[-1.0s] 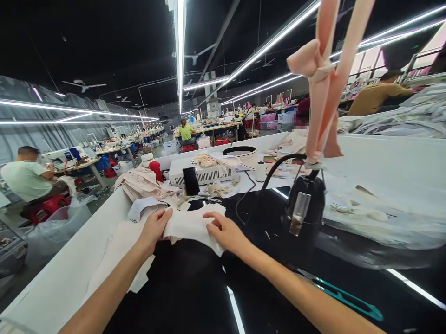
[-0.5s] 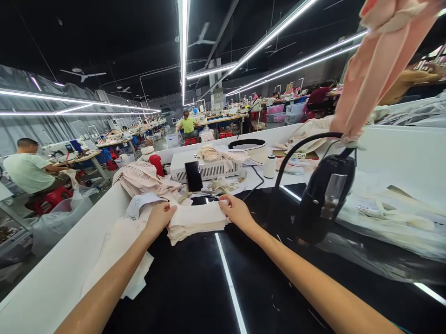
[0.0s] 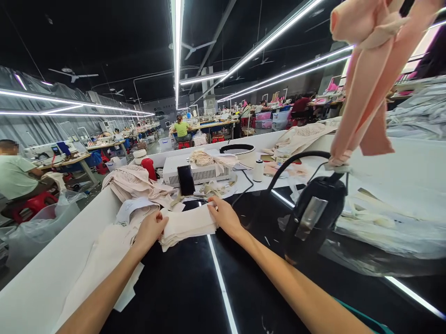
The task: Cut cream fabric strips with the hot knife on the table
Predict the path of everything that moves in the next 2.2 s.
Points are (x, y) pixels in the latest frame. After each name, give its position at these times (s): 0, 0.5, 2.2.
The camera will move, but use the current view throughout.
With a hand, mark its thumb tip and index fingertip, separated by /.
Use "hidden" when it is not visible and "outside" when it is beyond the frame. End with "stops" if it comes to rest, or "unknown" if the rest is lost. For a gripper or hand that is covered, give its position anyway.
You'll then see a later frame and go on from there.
left hand: (169, 217)/(165, 221) (160, 218)/(155, 214) (130, 245)/(129, 251)
right hand: (205, 206)/(207, 202) (197, 225)/(195, 223) outside

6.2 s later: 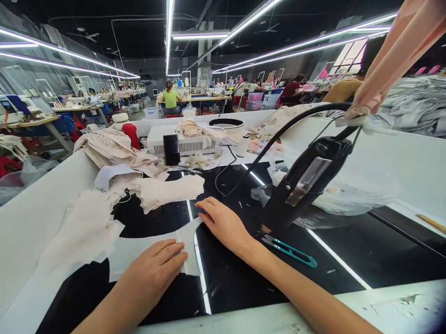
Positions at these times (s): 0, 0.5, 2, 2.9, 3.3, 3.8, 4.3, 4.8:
black hot knife: (307, 184) (307, 184) (285, 229) (278, 230) (279, 231) (277, 230) stops
cream fabric piece: (153, 252) (154, 255) (166, 261) (164, 262) (163, 261) stops
left hand: (176, 264)/(188, 255) (179, 267)/(192, 256) (215, 283)/(220, 290) (210, 274)/(218, 275) (207, 282)/(219, 290) (202, 289)/(219, 282) (201, 289)/(217, 283) (201, 288)/(216, 283)
right hand: (201, 214)/(193, 209) (208, 245)/(196, 244) (261, 264)/(255, 220) (254, 269)/(253, 234) (254, 266)/(251, 221) (254, 267)/(251, 216) (252, 264)/(249, 215) (252, 263)/(250, 214)

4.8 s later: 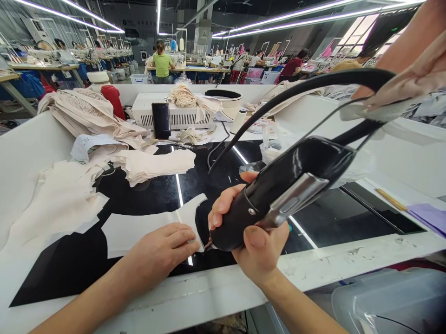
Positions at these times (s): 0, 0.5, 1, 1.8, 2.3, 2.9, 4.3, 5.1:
black hot knife: (280, 191) (276, 191) (279, 192) (269, 193) (299, 168) (282, 172) (286, 171) (298, 182)
cream fabric piece: (151, 227) (150, 228) (150, 228) (150, 228) (157, 236) (146, 238) stops
left hand: (188, 250)/(202, 246) (189, 251)/(202, 246) (188, 251)/(202, 246) (187, 249)/(202, 245) (184, 258)/(204, 270) (217, 241)/(223, 230) (212, 240)/(219, 227) (203, 241)/(214, 236)
right hand: (247, 226)/(246, 180) (244, 226)/(245, 185) (245, 223)/(245, 178) (235, 223)/(238, 192) (268, 179)/(270, 170) (253, 182)/(258, 176) (262, 179)/(261, 174) (268, 193)/(268, 182)

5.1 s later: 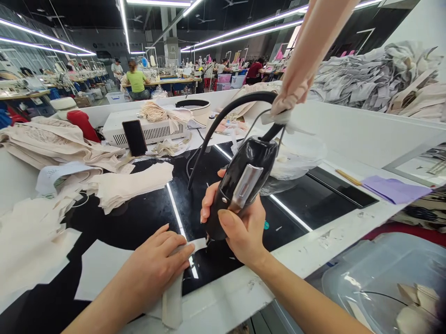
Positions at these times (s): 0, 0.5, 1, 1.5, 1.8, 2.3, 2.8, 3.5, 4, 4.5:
black hot knife: (242, 188) (240, 183) (221, 182) (231, 181) (236, 180) (233, 181) (223, 193) (235, 195) (232, 199) (228, 202)
right hand: (217, 205)/(223, 191) (216, 203)/(221, 184) (196, 199)/(204, 184) (207, 194)/(215, 178) (210, 194)/(218, 178) (209, 196)/(215, 178) (204, 212)/(209, 188) (210, 209)/(218, 193) unknown

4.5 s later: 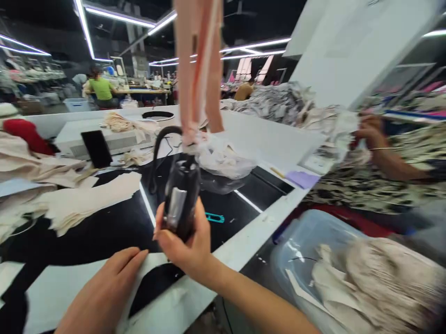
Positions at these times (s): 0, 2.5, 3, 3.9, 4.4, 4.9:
black hot knife: (179, 201) (175, 211) (184, 211) (168, 197) (161, 196) (156, 196)
cream fabric piece: hidden (82, 287) (93, 280) stops
right hand: (144, 233)/(165, 208) (131, 252)/(157, 218) (149, 247)/(166, 218) (142, 219)/(152, 207) (131, 218)/(146, 207) (124, 220)/(144, 206)

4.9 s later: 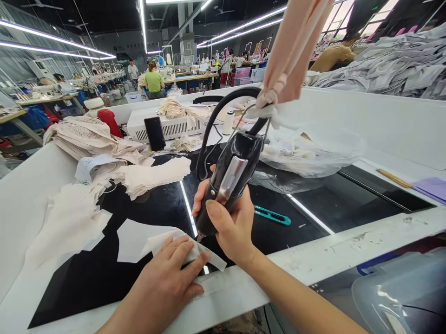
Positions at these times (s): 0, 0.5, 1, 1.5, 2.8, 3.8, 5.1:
black hot knife: (230, 181) (218, 182) (209, 179) (215, 180) (271, 180) (282, 190) (253, 182)
cream fabric piece: (157, 241) (157, 241) (155, 240) (154, 241) (185, 264) (183, 237) (188, 237)
left hand: (196, 285)/(207, 255) (204, 288)/(208, 255) (198, 283)/(209, 255) (199, 284)/(208, 255) (176, 246)/(181, 254) (199, 266)/(214, 255) (192, 261)/(213, 255)
right hand: (201, 198)/(211, 190) (194, 195)/(203, 189) (184, 192)/(195, 188) (190, 196)/(200, 186) (226, 203)/(241, 177) (225, 219)/(252, 197) (217, 202)/(229, 178)

